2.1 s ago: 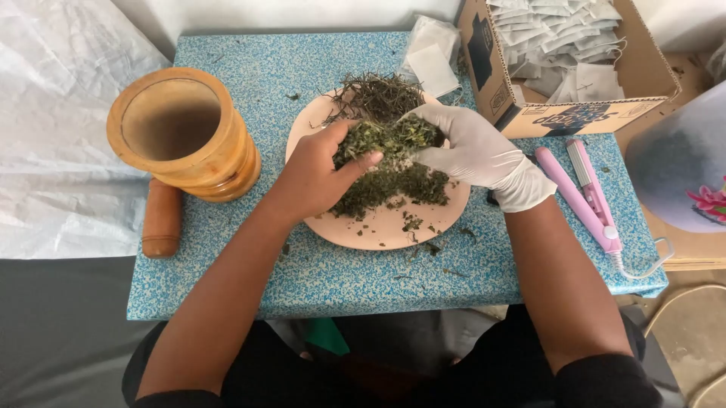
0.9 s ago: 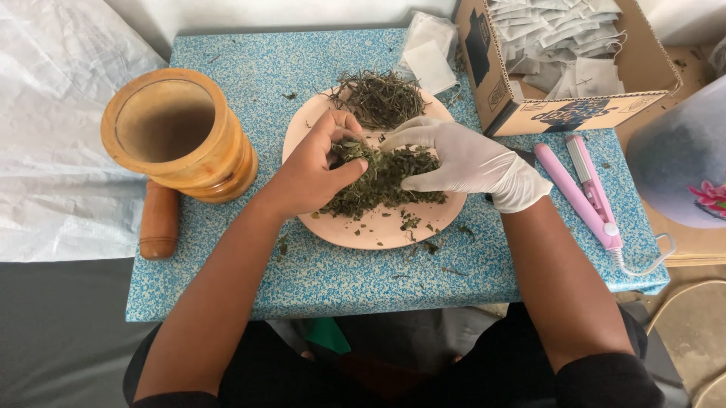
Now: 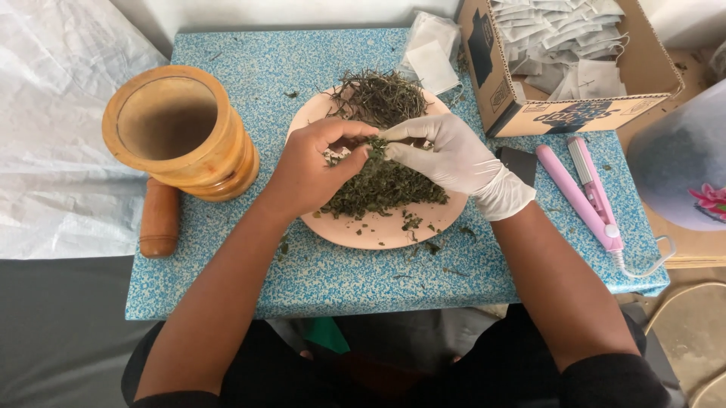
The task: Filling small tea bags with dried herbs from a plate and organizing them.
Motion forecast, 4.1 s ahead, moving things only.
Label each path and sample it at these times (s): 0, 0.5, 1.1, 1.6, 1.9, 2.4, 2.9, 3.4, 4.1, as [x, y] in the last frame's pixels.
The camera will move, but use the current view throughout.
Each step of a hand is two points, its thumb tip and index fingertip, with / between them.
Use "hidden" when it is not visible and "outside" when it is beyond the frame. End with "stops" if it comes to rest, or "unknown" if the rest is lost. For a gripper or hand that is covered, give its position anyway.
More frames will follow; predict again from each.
left hand: [364, 146]/[372, 129] [363, 142]/[367, 134] [361, 140]/[368, 134] [359, 142]/[368, 133] [361, 141]/[370, 131] [357, 144]/[369, 136] [359, 142]/[366, 135] [356, 139]/[360, 140] [361, 176]/[363, 177]
right hand: [384, 150]/[374, 140] [390, 156]/[381, 144] [386, 157]/[378, 151] [381, 167]/[376, 145] [380, 147]/[377, 143] [401, 98]/[402, 93] [385, 110]/[378, 99] [372, 143]/[365, 137] [396, 120]/[394, 113]

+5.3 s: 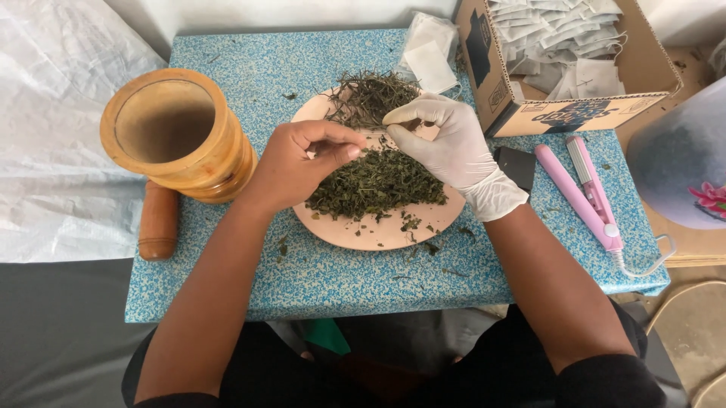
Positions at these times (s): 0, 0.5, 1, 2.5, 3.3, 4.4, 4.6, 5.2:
left hand: [357, 151]/[366, 141] [351, 137]/[354, 120] [354, 136]/[350, 127] [329, 201]/[345, 161] [336, 189]/[352, 165] [350, 163]/[363, 149] [339, 160]/[361, 137] [343, 155]/[361, 130]
right hand: [387, 127]/[382, 120] [403, 100]/[401, 95] [404, 84]/[402, 86] [421, 193]/[389, 143] [372, 174]/[364, 170] [375, 170]/[371, 148] [375, 169]/[370, 148] [380, 168]/[367, 165]

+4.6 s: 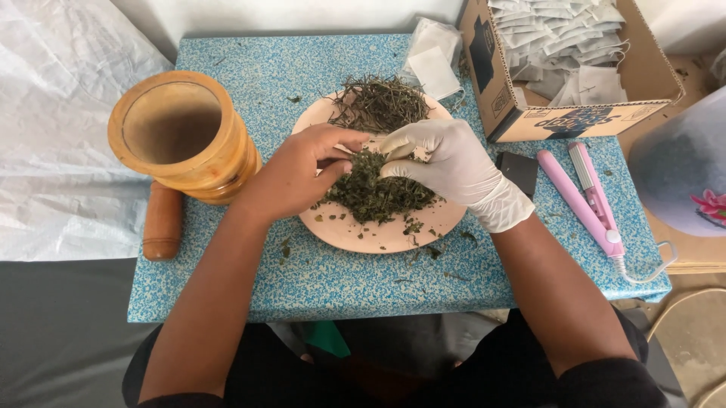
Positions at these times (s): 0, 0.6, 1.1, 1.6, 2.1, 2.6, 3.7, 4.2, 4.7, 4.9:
left hand: [344, 163]/[367, 141] [349, 158]/[366, 134] [356, 160]/[369, 139] [364, 159]/[367, 152] [365, 151]/[368, 147] [361, 146]/[364, 140] [356, 140]/[358, 135] [355, 136]/[358, 131] [354, 133]/[353, 117] [356, 139]/[355, 135]
right hand: [380, 172]/[375, 151] [385, 171]/[372, 168] [384, 173]/[375, 159] [381, 167]/[379, 158] [380, 169]/[376, 160] [377, 157]/[375, 149] [423, 87]/[420, 87] [397, 121]/[387, 112] [386, 122]/[386, 116] [395, 101]/[390, 100]

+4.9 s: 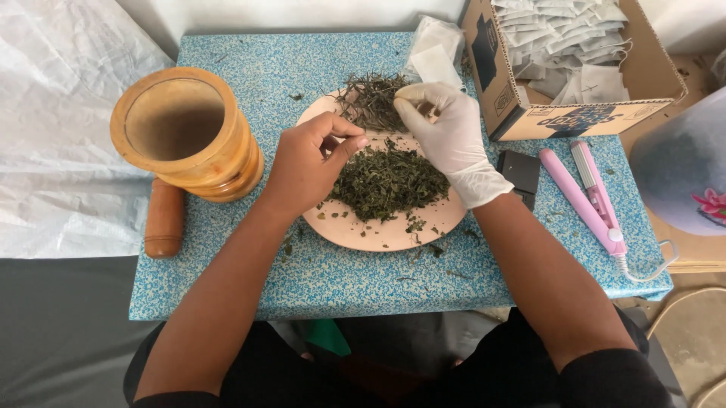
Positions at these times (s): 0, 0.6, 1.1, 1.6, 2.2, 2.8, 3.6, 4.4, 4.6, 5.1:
pile of dried green herb leaves: [387, 182] [387, 182] [387, 182] [387, 182] [387, 182] [390, 180] [394, 181] [394, 166] [394, 168] [393, 172]
left hand: [359, 137]/[358, 133] [369, 145]/[367, 141] [357, 130]/[356, 126] [358, 139]/[353, 149] [343, 197]/[369, 162] [341, 199]/[353, 142] [413, 261]/[394, 137] [381, 153]/[370, 134] [378, 151]/[356, 132] [377, 165]/[367, 137]
right hand: [398, 98]/[393, 97] [405, 83]/[403, 73] [385, 144]/[376, 127] [390, 127]/[387, 122] [407, 85]/[408, 68] [427, 209]/[416, 161] [417, 247]/[393, 145] [418, 155]/[402, 134] [425, 157]/[409, 133] [421, 156]/[402, 135]

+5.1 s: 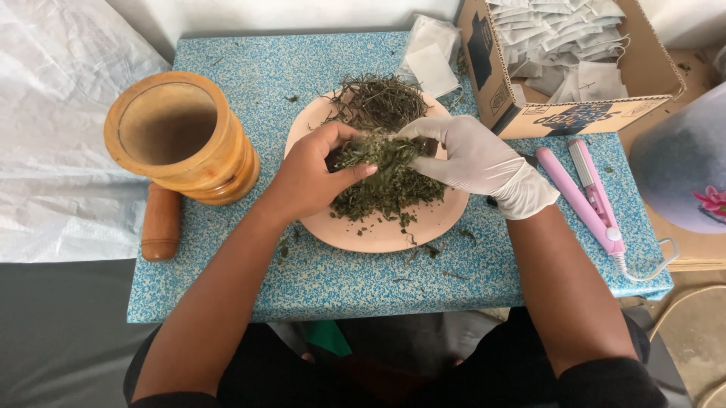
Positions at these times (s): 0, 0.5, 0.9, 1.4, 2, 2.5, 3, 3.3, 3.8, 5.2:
pile of dried green herb leaves: [386, 173] [384, 180] [382, 182] [382, 182] [380, 184] stops
left hand: [370, 166]/[361, 139] [364, 158]/[363, 141] [361, 165]/[363, 147] [359, 166]/[373, 151] [366, 171]/[373, 146] [365, 163]/[363, 154] [365, 164]/[375, 154] [355, 152]/[365, 142] [359, 153]/[370, 140] [359, 145]/[361, 139]
right hand: [416, 157]/[396, 136] [412, 161]/[399, 141] [412, 167]/[395, 152] [407, 163]/[394, 151] [405, 159]/[388, 140] [401, 156]/[390, 145] [389, 165]/[376, 154] [395, 180]/[389, 169] [387, 155]/[382, 147] [386, 137]/[380, 127]

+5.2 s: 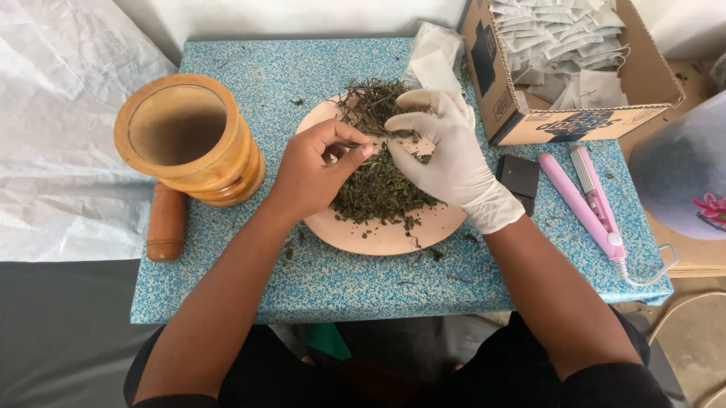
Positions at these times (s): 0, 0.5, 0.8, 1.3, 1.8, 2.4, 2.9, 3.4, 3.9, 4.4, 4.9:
left hand: [366, 148]/[367, 142] [368, 145]/[368, 139] [368, 143]/[368, 138] [376, 185]/[377, 177] [372, 165]/[373, 163] [362, 158]/[369, 156] [376, 178]/[375, 175] [353, 201]/[363, 174] [359, 178]/[364, 175] [374, 164]/[373, 161] [359, 148]/[366, 154]
right hand: [392, 140]/[386, 130] [381, 148]/[379, 143] [382, 144]/[381, 141] [398, 97]/[399, 98] [394, 136]/[389, 136] [400, 118]/[396, 119] [409, 93]/[409, 84] [425, 163]/[411, 162] [420, 164]/[412, 158] [382, 177]/[373, 172] [381, 158]/[379, 150]

